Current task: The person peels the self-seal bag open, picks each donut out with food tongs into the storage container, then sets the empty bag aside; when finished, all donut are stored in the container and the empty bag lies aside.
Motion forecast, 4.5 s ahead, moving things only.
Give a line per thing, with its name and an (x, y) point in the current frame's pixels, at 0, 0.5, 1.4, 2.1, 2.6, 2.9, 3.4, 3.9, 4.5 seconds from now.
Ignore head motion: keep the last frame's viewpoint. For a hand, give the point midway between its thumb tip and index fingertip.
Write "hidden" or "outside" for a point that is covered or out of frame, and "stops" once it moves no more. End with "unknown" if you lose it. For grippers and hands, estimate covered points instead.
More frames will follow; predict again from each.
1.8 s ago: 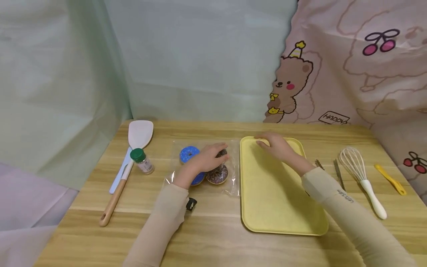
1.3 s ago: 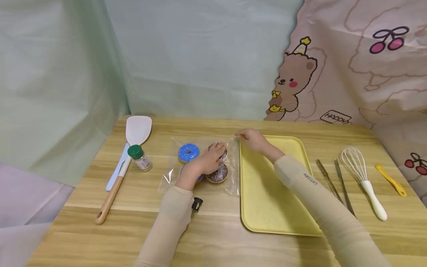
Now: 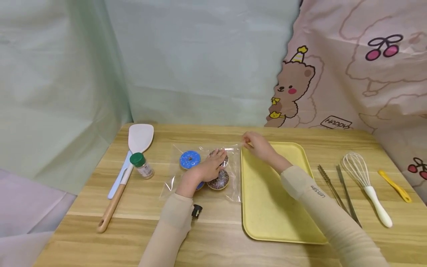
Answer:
right hand: (235, 143) (227, 147) (235, 151) (231, 158) (231, 158) (229, 163) (237, 165) (234, 161) (233, 172)

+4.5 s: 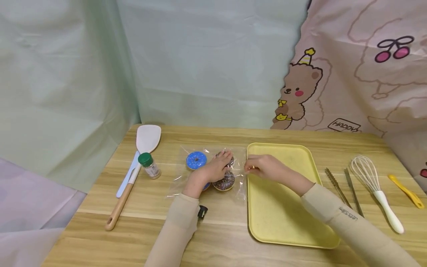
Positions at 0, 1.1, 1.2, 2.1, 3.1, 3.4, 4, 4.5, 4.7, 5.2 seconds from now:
right hand: (239, 174) (242, 180) (244, 181) (236, 183) (247, 186) (242, 191) (258, 195) (297, 196) (312, 192) (330, 192)

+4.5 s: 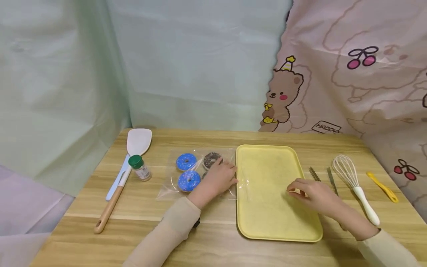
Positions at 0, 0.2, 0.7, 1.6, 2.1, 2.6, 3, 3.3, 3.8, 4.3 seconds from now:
metal food tongs: (330, 188) (330, 188) (330, 188) (330, 188) (330, 188) (330, 188) (332, 196) (331, 195) (324, 177) (287, 165)
left hand: (231, 174) (229, 176) (222, 173) (219, 168) (212, 165) (214, 156) (212, 151) stops
right hand: (282, 193) (296, 189) (313, 188) (318, 192) (319, 193) (328, 190) (326, 193) (325, 195) (319, 182) (286, 171)

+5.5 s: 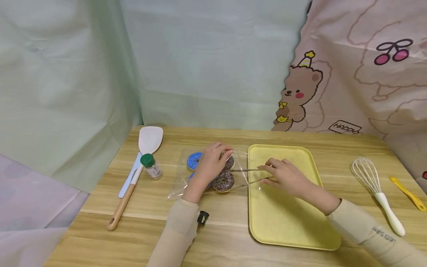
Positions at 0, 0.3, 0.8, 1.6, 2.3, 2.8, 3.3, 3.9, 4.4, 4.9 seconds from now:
metal food tongs: (254, 176) (252, 177) (251, 178) (262, 176) (297, 170) (301, 165) (293, 162) (301, 161) (275, 165) (252, 163)
chocolate sprinkle donut: (223, 182) (223, 182) (222, 182) (231, 177) (265, 164) (272, 158) (267, 157) stops
right hand: (253, 176) (250, 178) (250, 179) (262, 178) (297, 174) (302, 168) (296, 166) (302, 166) (272, 167) (252, 165)

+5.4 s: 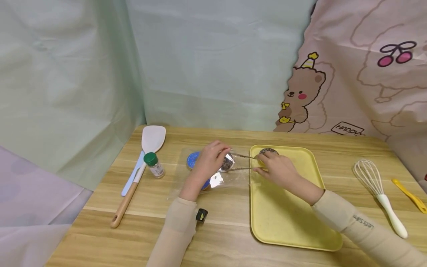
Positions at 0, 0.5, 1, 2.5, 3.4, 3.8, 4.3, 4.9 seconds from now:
metal food tongs: (248, 162) (248, 164) (258, 167) (329, 170) (322, 170) (286, 166) (250, 167) (233, 172)
chocolate sprinkle donut: (225, 162) (225, 162) (233, 163) (301, 158) stops
right hand: (248, 165) (247, 167) (260, 171) (332, 175) (323, 173) (285, 170) (249, 168) (229, 173)

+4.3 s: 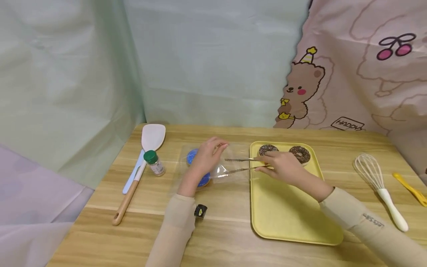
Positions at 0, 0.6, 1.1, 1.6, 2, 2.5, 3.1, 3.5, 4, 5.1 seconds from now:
metal food tongs: (250, 164) (233, 169) (227, 170) (227, 171) (227, 171) (229, 170) (254, 169) (287, 173) (311, 191) (310, 191)
blue sprinkle donut: (201, 178) (201, 178) (201, 178) (201, 178) (199, 178) (200, 177) (226, 169) (254, 167) (274, 183) (277, 197)
right hand: (248, 165) (229, 170) (224, 171) (224, 171) (224, 173) (226, 171) (257, 171) (288, 177) (313, 197) (312, 195)

